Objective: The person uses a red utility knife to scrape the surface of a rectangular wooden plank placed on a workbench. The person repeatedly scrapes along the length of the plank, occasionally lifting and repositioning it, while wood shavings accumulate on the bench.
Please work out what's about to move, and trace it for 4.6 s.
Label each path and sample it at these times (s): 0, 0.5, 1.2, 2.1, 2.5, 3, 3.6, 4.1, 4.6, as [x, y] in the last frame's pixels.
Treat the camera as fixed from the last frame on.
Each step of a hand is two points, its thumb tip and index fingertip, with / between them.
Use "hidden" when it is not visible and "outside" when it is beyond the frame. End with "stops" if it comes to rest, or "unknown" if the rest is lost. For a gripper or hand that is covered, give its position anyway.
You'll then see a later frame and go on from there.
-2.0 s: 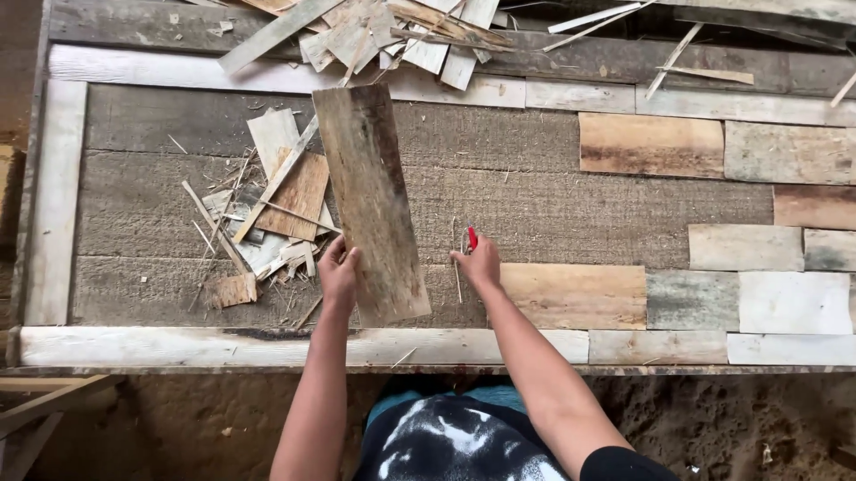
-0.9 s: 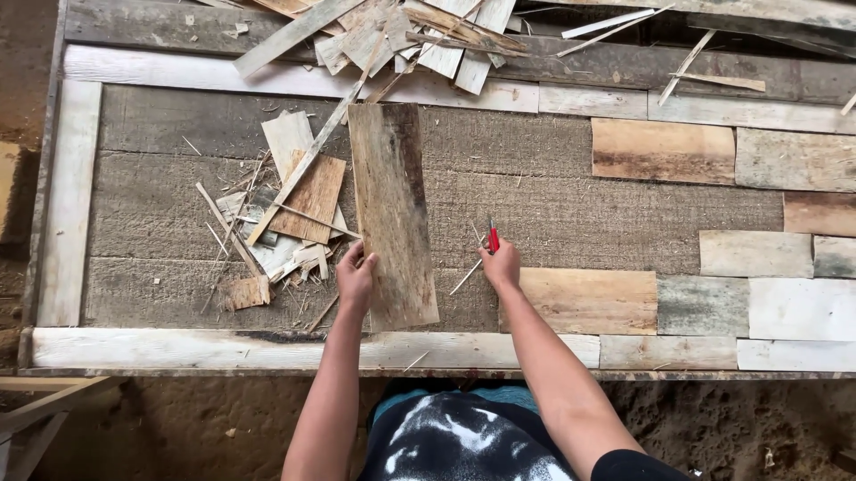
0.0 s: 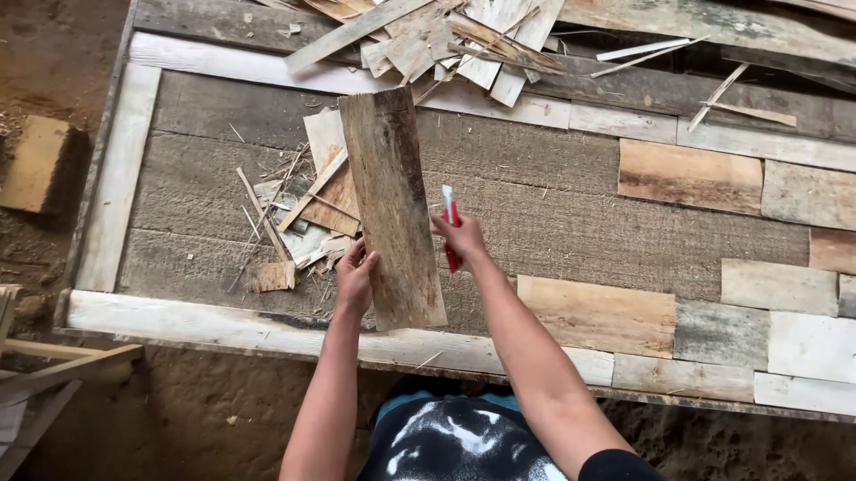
thin wooden plank with dark stain: [393, 208] [461, 231] [465, 224] stops
red utility knife: [452, 230] [504, 254] [509, 254] [501, 291] [498, 290] [499, 315] [500, 322] [499, 335] [502, 336]
left hand: [378, 254]/[369, 235] [442, 259]/[436, 243] [472, 285]/[480, 248] [469, 292]/[484, 260] [478, 302]/[485, 262] [478, 299]/[484, 261] [488, 303]/[489, 259] stops
right hand: [429, 219]/[437, 222] [487, 244]/[491, 240] [501, 242]/[498, 248] [492, 287]/[494, 295] [491, 286]/[491, 298] [489, 309]/[489, 318] [492, 318]/[490, 328] [492, 332]/[489, 343] [498, 341]/[495, 344]

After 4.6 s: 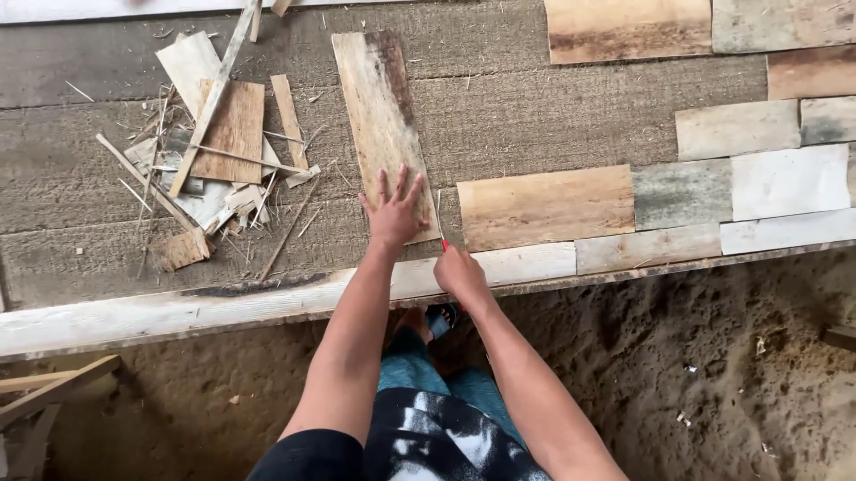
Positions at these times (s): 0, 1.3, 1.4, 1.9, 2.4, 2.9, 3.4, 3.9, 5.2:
red utility knife: [449, 257] [443, 220] [442, 221] [447, 244] [451, 265] [453, 267] [446, 210] [438, 188] [457, 240]
right hand: [444, 263]/[445, 267] [431, 211]/[435, 220] [431, 213]/[434, 224] [437, 241]/[439, 256] [443, 264]/[446, 269] [452, 269]/[454, 274] [439, 200]/[442, 207] [427, 175]/[432, 184] [446, 230]/[448, 245]

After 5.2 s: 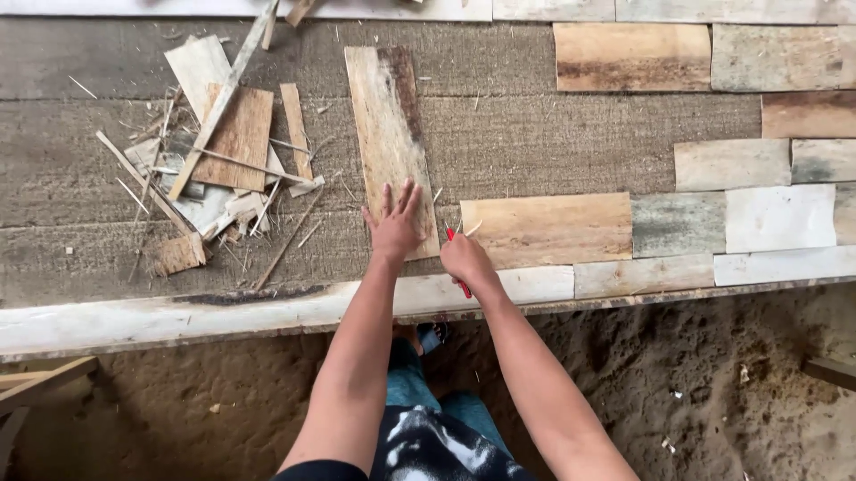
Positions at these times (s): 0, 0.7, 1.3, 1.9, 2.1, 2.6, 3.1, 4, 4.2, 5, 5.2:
thin wooden plank with dark stain: [392, 152] [393, 154] [391, 154] [392, 156] [393, 157] [395, 157] [378, 132] [406, 72] [408, 76] [377, 98] [382, 135]
red utility knife: [457, 258] [442, 210] [447, 249] [465, 285] [467, 292] [473, 274] [457, 222] [470, 163] [471, 146] [440, 139] [438, 147]
left hand: [427, 239]/[420, 187] [426, 239]/[420, 188] [426, 239]/[419, 189] [425, 239]/[404, 185] [414, 237]/[375, 199] [395, 229]/[365, 203] [361, 207]/[356, 192] [379, 168]/[375, 155] [364, 159]/[363, 148] [361, 81]/[339, 61] [361, 128]/[336, 101]
right hand: [448, 248]/[448, 262] [434, 198]/[437, 208] [437, 244]/[440, 257] [454, 271]/[452, 287] [460, 278]/[457, 293] [465, 258]/[460, 271] [440, 214]/[439, 216] [442, 157]/[450, 152] [445, 141]/[455, 131] [412, 135]/[420, 131] [416, 145]/[420, 140]

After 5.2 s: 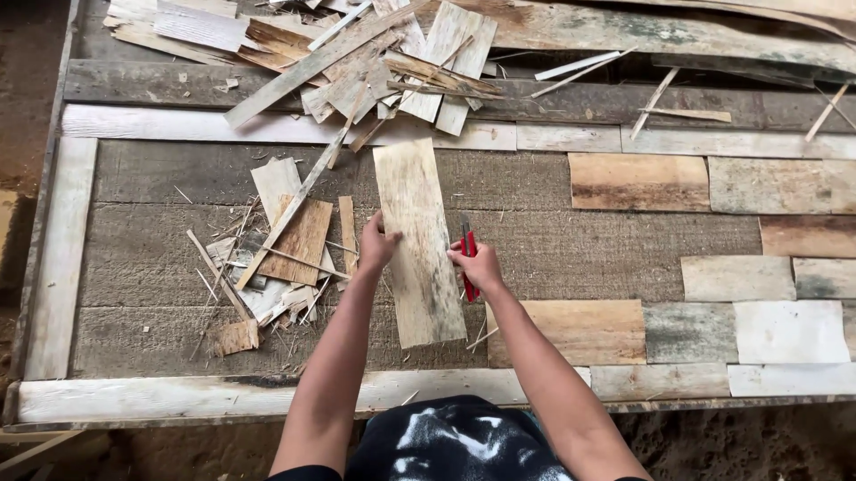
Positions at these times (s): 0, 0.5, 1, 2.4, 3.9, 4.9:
thin wooden plank with dark stain: [420, 243] [412, 237] [413, 248] [412, 251] [493, 234] [616, 269]
red utility knife: [468, 259] [466, 260] [463, 265] [428, 177] [553, 286] [712, 289]
left hand: [402, 235]/[382, 211] [400, 256]/[395, 232] [401, 251]/[389, 249] [413, 204]/[410, 167] [508, 249]/[538, 237] [570, 273]/[551, 243]
right hand: [450, 258]/[453, 251] [447, 259]/[449, 256] [445, 262]/[447, 259] [420, 182]/[427, 187] [551, 259]/[543, 260] [697, 286]/[694, 279]

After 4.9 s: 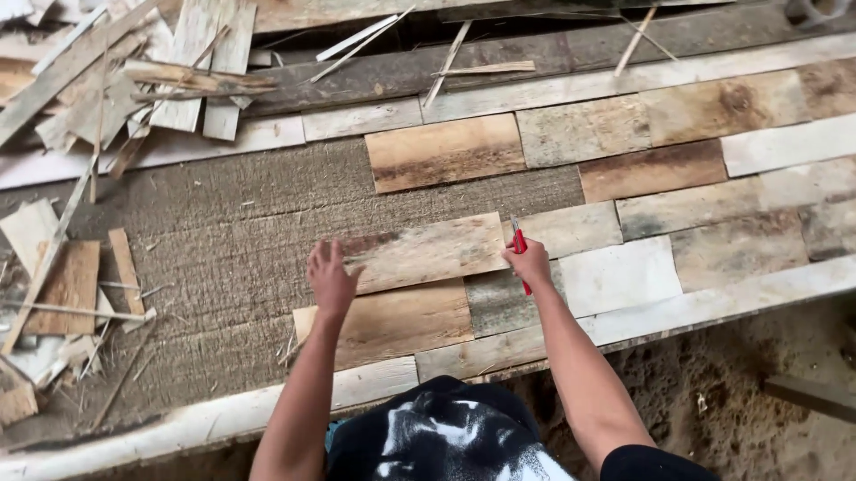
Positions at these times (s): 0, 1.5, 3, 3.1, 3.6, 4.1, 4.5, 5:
thin wooden plank with dark stain: [417, 254] [391, 242] [228, 284] [219, 287] [190, 284] [196, 272] [208, 279] [212, 281]
red utility knife: [522, 255] [514, 238] [301, 265] [284, 270] [232, 265] [231, 251] stops
left hand: [365, 268]/[338, 240] [309, 264]/[290, 258] [195, 263]/[199, 257] [186, 265]/[188, 259] [172, 271]/[161, 261] [183, 262]/[170, 255] [196, 268]/[192, 269] [197, 276]/[191, 277]
right hand: [506, 255]/[506, 248] [491, 238]/[497, 229] [267, 262]/[285, 255] [250, 267]/[270, 261] [197, 265]/[219, 255] [203, 256]/[223, 248] [212, 251]/[223, 244] [214, 257]/[223, 251]

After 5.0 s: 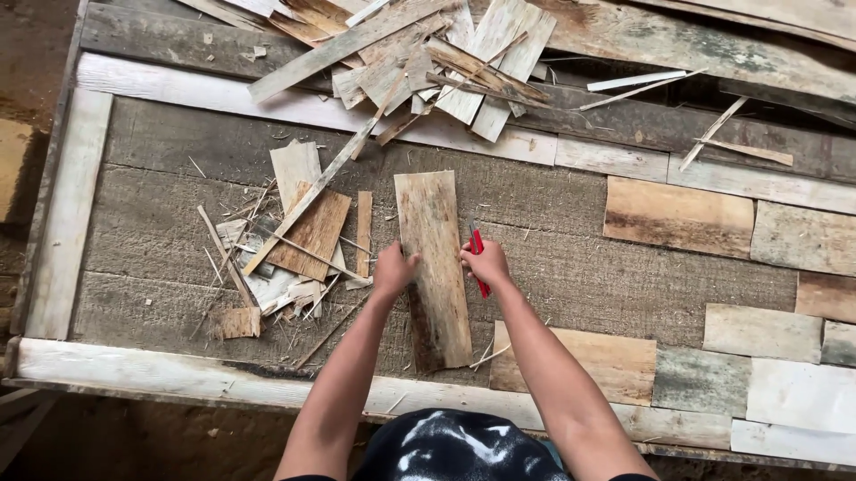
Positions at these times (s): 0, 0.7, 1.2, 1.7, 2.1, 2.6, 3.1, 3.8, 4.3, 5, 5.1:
red utility knife: [479, 258] [478, 247] [466, 213] [451, 194] [450, 191] [449, 190] [450, 193] [456, 231] [459, 252] [462, 271] [465, 279]
left hand: [424, 261]/[410, 259] [437, 234]/[442, 195] [437, 226]/[440, 187] [428, 214]/[441, 183] [430, 222]/[439, 183] [431, 224]/[439, 184] [432, 227]/[436, 183] [432, 224]/[436, 183] [436, 229]/[436, 191] [441, 263]/[443, 224] [440, 262]/[442, 224]
right hand: [460, 254]/[463, 249] [464, 244]/[467, 242] [455, 206]/[459, 206] [439, 199]/[445, 205] [440, 196]/[446, 202] [438, 195]/[444, 201] [441, 200]/[445, 207] [445, 227]/[450, 236] [452, 256]/[454, 261] [457, 279]/[459, 283] [457, 284]/[461, 288]

